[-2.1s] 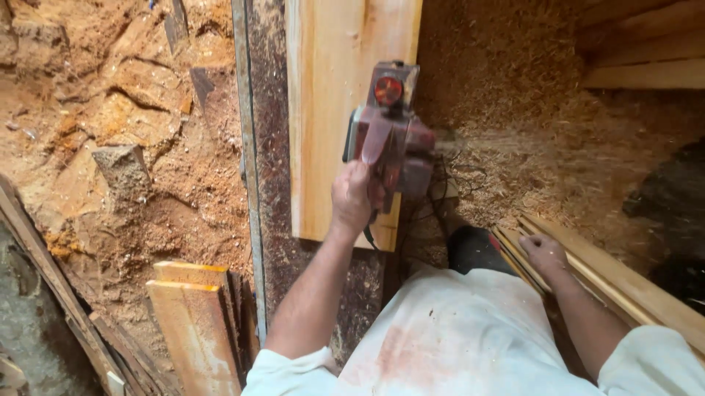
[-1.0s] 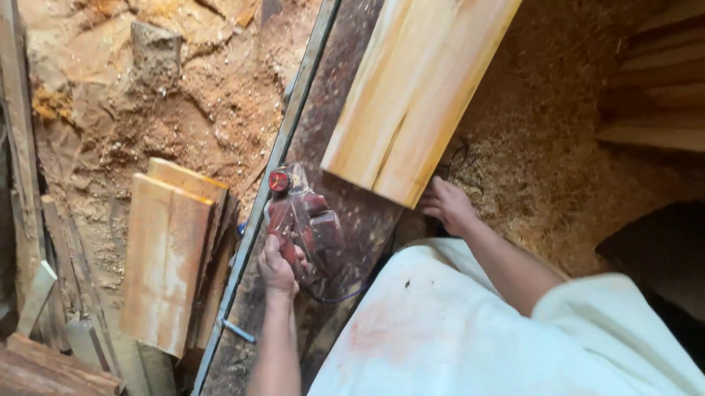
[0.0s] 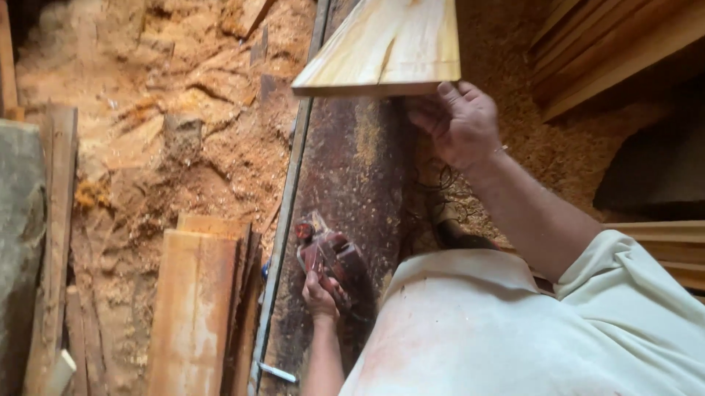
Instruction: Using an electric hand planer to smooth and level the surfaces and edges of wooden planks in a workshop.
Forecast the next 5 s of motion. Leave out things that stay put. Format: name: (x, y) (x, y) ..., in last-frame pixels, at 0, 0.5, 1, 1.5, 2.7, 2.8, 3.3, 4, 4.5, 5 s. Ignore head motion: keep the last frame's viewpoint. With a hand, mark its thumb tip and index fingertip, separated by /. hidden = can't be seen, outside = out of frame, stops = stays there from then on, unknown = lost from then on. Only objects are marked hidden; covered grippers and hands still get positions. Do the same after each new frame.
red electric hand planer: (331, 262) (332, 264) (333, 265) (330, 247) (330, 259) (332, 257) (331, 261) (330, 264) (310, 245) (310, 245)
smooth pale plank with dark crack: (391, 38) (387, 60) (388, 56) (406, 90) (420, 71) (429, 66) (400, 65) (399, 69) (416, 116) (444, 100)
left hand: (311, 275)/(327, 274) (310, 276)/(326, 274) (311, 276)/(327, 274) (314, 274)/(331, 276) (309, 275)/(326, 274) (311, 275)/(326, 274) (309, 275)/(328, 280) (308, 276)/(326, 278) (350, 208)/(332, 185) (417, 97)/(412, 96)
right hand: (443, 86)/(434, 83) (448, 83)/(440, 86) (451, 80)/(442, 82) (440, 153)/(443, 165) (502, 107)/(479, 101) (515, 102)/(495, 95) (462, 106)/(450, 100) (481, 109)/(437, 108) (473, 211)/(471, 186) (580, 72)/(587, 52)

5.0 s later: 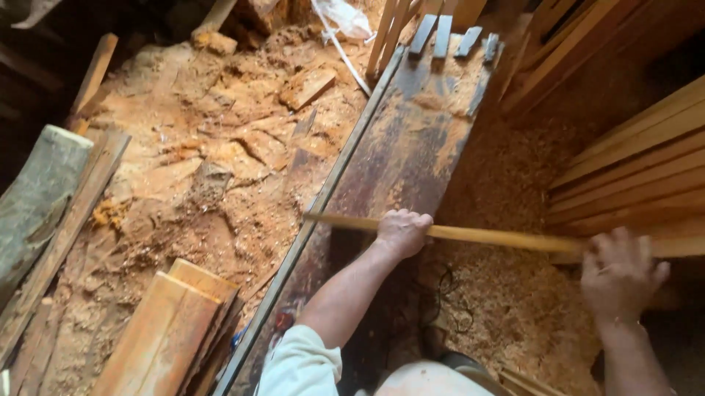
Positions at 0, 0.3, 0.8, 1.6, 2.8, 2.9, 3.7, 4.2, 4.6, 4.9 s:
red electric hand planer: (283, 323) (283, 323) (283, 323) (283, 323) (303, 356) (302, 353) (342, 391) (343, 333) (342, 238) (357, 177)
smooth pale plank with dark crack: (452, 234) (425, 195) (390, 241) (402, 213) (383, 257) (385, 263) (388, 270) (388, 258) (385, 237) (387, 226)
left hand: (425, 234)/(420, 230) (400, 208)/(386, 209) (332, 240)/(354, 241) (410, 262)/(382, 219) (270, 379)/(294, 385) (275, 375)/(293, 385) outside (322, 352)/(332, 365) (319, 235)/(329, 255) (327, 155)/(336, 173)
right hand: (580, 261)/(589, 246) (444, 277)/(469, 257) (439, 296)/(443, 315) (395, 289)/(405, 297) (417, 318)/(427, 330) (417, 312)/(428, 320) (405, 256)/(427, 262) (402, 257)/(420, 265) (400, 257)/(418, 265) (401, 262)/(422, 271)

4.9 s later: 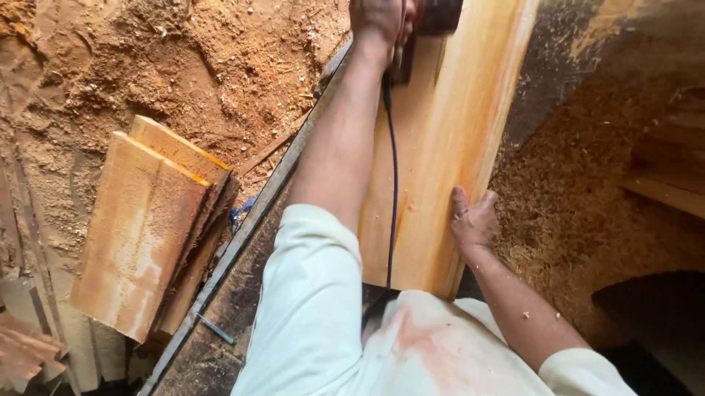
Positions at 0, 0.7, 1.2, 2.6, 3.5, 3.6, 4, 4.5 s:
red electric hand planer: (424, 20) (373, 318) (406, 202) (281, 306) (273, 336) (273, 336) (278, 319) (276, 343)
smooth pale plank with dark crack: (449, 121) (433, 146) (440, 125) (453, 145) (477, 228) (476, 227) (452, 189) (467, 153)
left hand: outside/(399, 27) (360, 355)/(366, 353) (385, 219)/(390, 238) (262, 316)/(281, 311) (256, 338)/(278, 337) (256, 339)/(278, 334) (258, 327)/(278, 321) (248, 335)/(271, 334)
right hand: (456, 185)/(478, 198) (457, 185)/(473, 195) (450, 186)/(468, 195) (429, 291)/(414, 269) outside/(428, 367) outside/(432, 371) (422, 344)/(431, 322) (384, 259)/(424, 240)

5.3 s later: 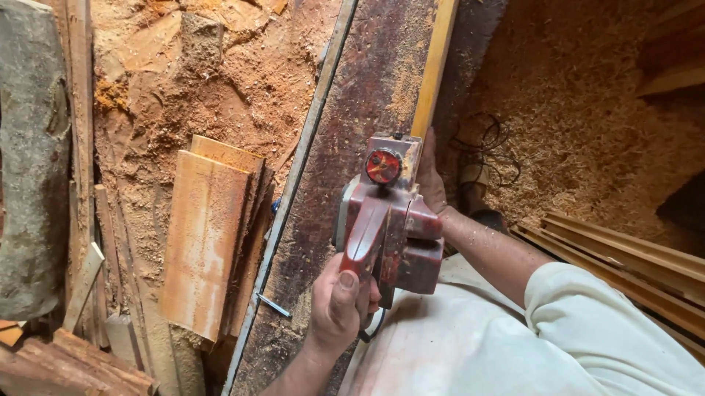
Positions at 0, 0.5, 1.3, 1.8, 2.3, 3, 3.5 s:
red electric hand planer: (388, 220) (393, 186) (438, 21) outside outside (315, 230) (312, 233)
smooth pale plank with dark crack: (436, 66) (438, 49) outside (431, 67) (441, 35) (454, 67) (634, 11)
left hand: (349, 275)/(372, 273) (357, 233)/(379, 230) (405, 8)/(421, 59) outside outside (287, 242)/(308, 251) (284, 176)/(275, 170)
right hand: (425, 159)/(413, 134) (428, 139)/(369, 145) (382, 198)/(413, 142) (406, 182)/(421, 152) (423, 150)/(402, 135) (455, 209)/(464, 203) outside

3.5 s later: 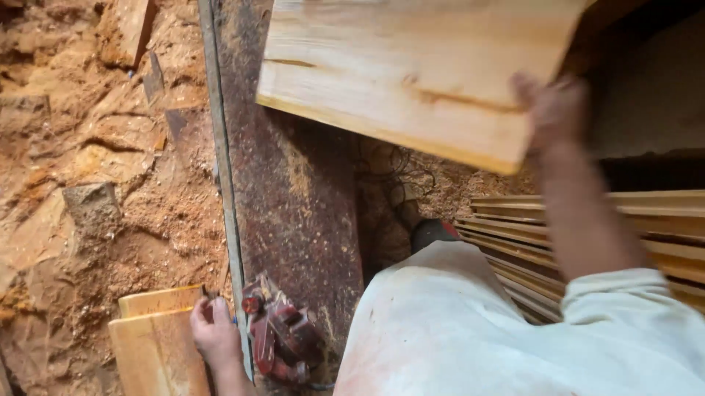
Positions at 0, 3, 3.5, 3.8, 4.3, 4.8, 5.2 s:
smooth pale plank with dark crack: (413, 66) (475, 45) stops
rough orange plank with white patches: (156, 358) (156, 358) (156, 358) outside outside outside (297, 185)
left hand: (220, 299)/(210, 297) outside outside outside outside outside (325, 342)/(332, 330)
right hand: (517, 79)/(533, 76) (378, 205)/(384, 174) (400, 202)/(406, 179) unknown

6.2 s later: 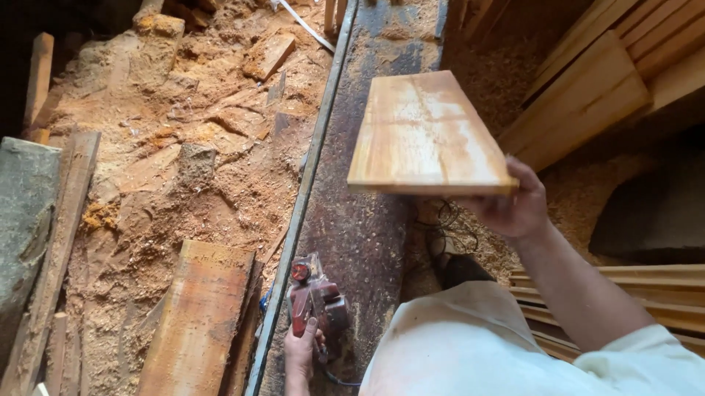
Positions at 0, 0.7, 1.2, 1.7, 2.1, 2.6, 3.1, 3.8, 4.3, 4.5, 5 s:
red electric hand planer: (316, 301) (341, 253) (368, 230) (372, 133) (372, 148) (365, 191) (371, 72) (380, 152) (381, 220) (387, 172) (405, 29)
rough orange plank with white patches: (424, 130) (408, 144) (412, 148) (413, 137) (408, 134) (407, 131) (411, 130) (404, 124) (408, 138) stops
left hand: (313, 319)/(312, 324) (323, 270)/(339, 281) (360, 247)/(367, 263) (362, 131)/(368, 151) (367, 152)/(375, 170) (355, 203)/(362, 223) (359, 60)/(368, 83) (366, 162)/(375, 183) (371, 233)/(377, 250) (375, 179)/(380, 200) (395, 5)/(404, 31)
right hand: (506, 162)/(462, 151) (443, 189)/(441, 207) (438, 182)/(443, 192) (438, 184)/(442, 193) (435, 180)/(445, 187) (421, 166)/(436, 175) (427, 172)/(441, 181) (423, 174)/(435, 184) (507, 227)/(513, 240) (516, 246)/(525, 259) (522, 216)/(526, 228)

